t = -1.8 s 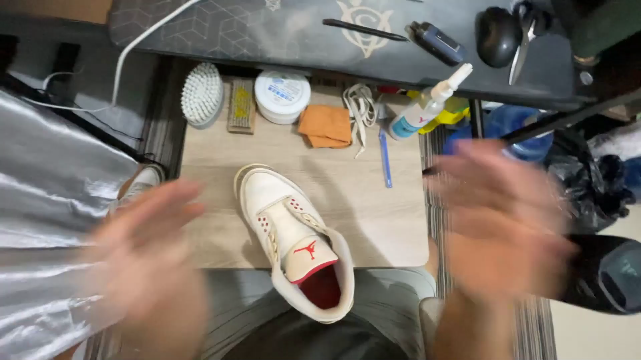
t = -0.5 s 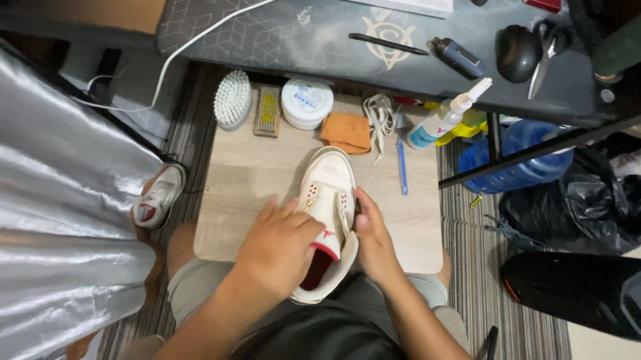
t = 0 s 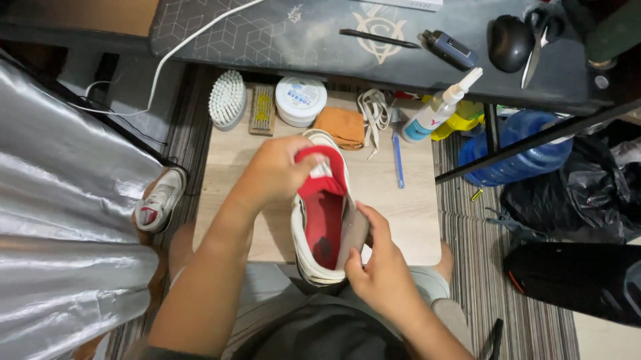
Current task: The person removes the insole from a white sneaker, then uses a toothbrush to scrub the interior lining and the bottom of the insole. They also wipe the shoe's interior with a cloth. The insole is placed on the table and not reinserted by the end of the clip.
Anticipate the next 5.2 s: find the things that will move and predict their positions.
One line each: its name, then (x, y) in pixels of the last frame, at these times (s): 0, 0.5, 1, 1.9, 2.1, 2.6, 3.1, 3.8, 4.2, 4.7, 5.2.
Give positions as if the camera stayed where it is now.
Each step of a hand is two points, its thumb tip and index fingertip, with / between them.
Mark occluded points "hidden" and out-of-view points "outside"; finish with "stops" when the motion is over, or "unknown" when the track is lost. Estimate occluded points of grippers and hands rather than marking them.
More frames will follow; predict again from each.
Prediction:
white sneaker with red tongue lining: (325, 208) (321, 210) (315, 208) (311, 202) (308, 203) (310, 205) (318, 210) (316, 228) stops
red insole with white underside: (322, 225) (324, 223) (321, 215) (318, 201) (316, 199) (326, 199) (335, 196) (365, 222) (462, 217) (462, 173) (448, 176)
left hand: (320, 156)/(314, 166) (299, 147)/(297, 159) (296, 163)/(298, 168) (275, 163)/(279, 169) (282, 166)/(282, 170) (286, 165)/(283, 166) (290, 169)/(283, 171) (296, 194)/(295, 187) (298, 201)/(291, 200) (296, 201)/(289, 200) (302, 207)/(293, 201)
right hand: (353, 255)/(358, 206) (364, 241)/(355, 198) (334, 237)/(328, 223) (332, 227)/(336, 232) (335, 216)/(335, 214) (349, 217)/(347, 214) (359, 208)/(348, 210) (393, 240)/(395, 235) (549, 210)/(559, 217) (516, 209)/(542, 205) (507, 209)/(523, 196)

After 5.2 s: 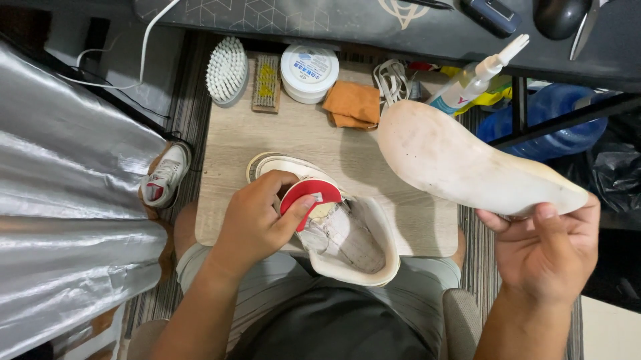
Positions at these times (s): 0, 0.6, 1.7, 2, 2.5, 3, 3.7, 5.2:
red insole with white underside: (476, 165) (450, 169) (409, 152) (404, 149) (403, 146) (386, 142) (365, 180) (376, 158)
left hand: (310, 199)/(300, 191) (330, 192)/(331, 180) (336, 144)/(333, 156) (327, 143)/(326, 168) (323, 142)/(327, 153) (304, 135)/(310, 131) (299, 127)/(296, 117) (316, 128)/(305, 130)
right hand: (546, 207)/(565, 192) (520, 196)/(521, 168) (500, 180)/(487, 175) (494, 180)/(479, 181) (494, 184)/(484, 181) (483, 196)/(484, 178) (474, 215)/(466, 223) (471, 196)/(465, 198)

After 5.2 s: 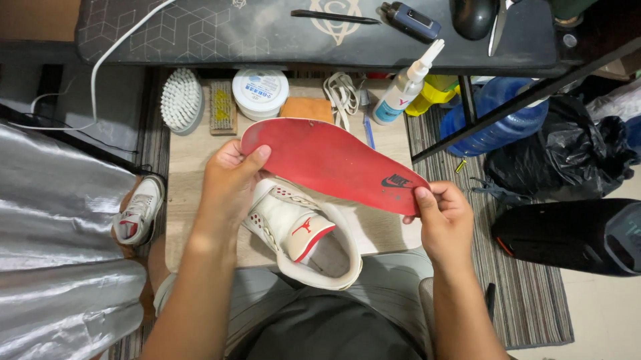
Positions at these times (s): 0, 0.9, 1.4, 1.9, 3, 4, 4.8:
white sneaker with red tongue lining: (298, 230) (298, 230) (298, 230) (293, 216) (278, 220) (276, 210) (277, 209)
red insole with white underside: (333, 165) (317, 192) (339, 167) (324, 172) stops
left hand: (268, 144)/(260, 148) (260, 146)/(255, 141) (281, 168)/(239, 134) (308, 239)/(299, 234) (243, 174)/(243, 186) (250, 177)/(247, 189) (254, 177)/(251, 187)
right hand: (422, 189)/(418, 191) (404, 231)/(399, 238) (408, 194)/(410, 193) (381, 229)/(385, 208) (316, 260)/(302, 253) (296, 229)/(291, 227) (288, 228)/(289, 233)

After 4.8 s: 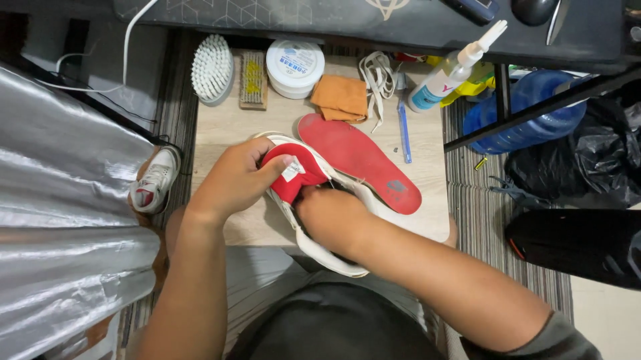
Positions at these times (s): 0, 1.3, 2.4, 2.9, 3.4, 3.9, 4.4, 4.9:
white sneaker with red tongue lining: (302, 192) (301, 194) (325, 198) (325, 199) (313, 205) (316, 208) (302, 195) (274, 152)
left hand: (287, 157)/(282, 166) (291, 159)/(285, 167) (285, 150)/(270, 172) (284, 145)/(283, 162) (285, 130)/(276, 156) (289, 136)/(279, 161) (312, 177)/(260, 109) (317, 196)/(241, 103)
right hand: (314, 212)/(313, 218) (321, 205)/(316, 206) (390, 219)/(390, 215) (385, 211)/(384, 193) (358, 218)/(360, 211) (365, 224)/(360, 212) (358, 239)/(348, 210) (351, 202)/(330, 185)

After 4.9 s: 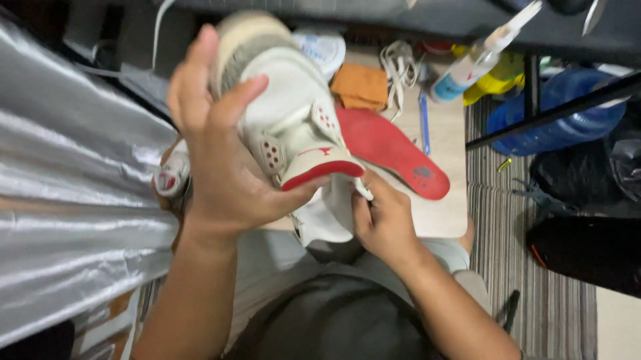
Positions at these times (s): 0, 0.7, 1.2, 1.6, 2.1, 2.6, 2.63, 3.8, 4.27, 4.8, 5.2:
white sneaker with red tongue lining: (292, 135) (288, 128) (283, 130) (290, 121) (295, 122) (296, 124) (297, 123) (287, 143) (286, 141) (292, 159) (286, 174)
blue toothbrush: (424, 118) (424, 118) (424, 118) (424, 118) (424, 118) (424, 118) (424, 118) (424, 112) (440, 122) (424, 177) (370, 194)
clear plastic toothbrush cap: (423, 72) (423, 72) (423, 72) (423, 72) (423, 72) (423, 72) (423, 72) (423, 76) (425, 87) (413, 131) (336, 176)
left hand: (332, 178)/(263, 82) (294, 138)/(227, 43) (267, 105)/(225, 49) (269, 104)/(240, 46) (273, 105)/(244, 50) (278, 106)/(243, 54) (280, 107)/(242, 56) (258, 118)/(215, 73) (255, 117)/(214, 72) (263, 121)/(232, 94) (273, 155)/(226, 105)
right hand: (365, 192)/(346, 174) (334, 203)/(344, 166) (331, 192)/(327, 184) (290, 156)/(282, 145) (291, 162)/(284, 154) (307, 187)/(303, 186) (309, 182)/(303, 178) (423, 135)/(434, 137) (456, 155)/(459, 151) (436, 208)/(424, 196) (404, 216)/(387, 205)

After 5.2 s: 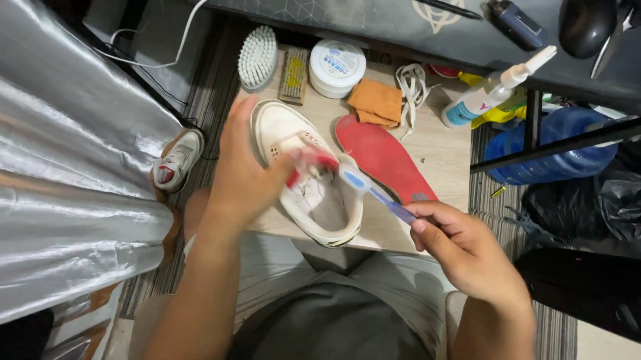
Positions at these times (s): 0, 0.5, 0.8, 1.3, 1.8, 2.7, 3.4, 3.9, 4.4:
white sneaker with red tongue lining: (306, 172) (318, 159) (318, 159) (318, 159) (318, 159) (308, 171) (339, 162) (357, 166) (384, 170)
blue toothbrush: (386, 200) (403, 235) (484, 200) (463, 199) (467, 201) (346, 199) hidden hidden hidden
clear plastic toothbrush cap: (354, 179) (360, 230) (290, 138) (389, 146) (436, 150) stops
left hand: (296, 152)/(254, 98) (371, 247)/(373, 221) (309, 146)/(306, 139) (426, 139)/(424, 146) (409, 140)/(410, 113) (285, 127)/(272, 94) (323, 150)/(313, 85) (332, 151)/(322, 91) (357, 175)/(354, 109)
right hand: (417, 225)/(400, 213) (443, 248)/(424, 235) (507, 224)/(493, 214) (472, 220)/(466, 213) (474, 228)/(467, 220) (361, 217)/(372, 220) (352, 204)/(336, 171) (330, 185)/(311, 177) (326, 184)/(337, 207)

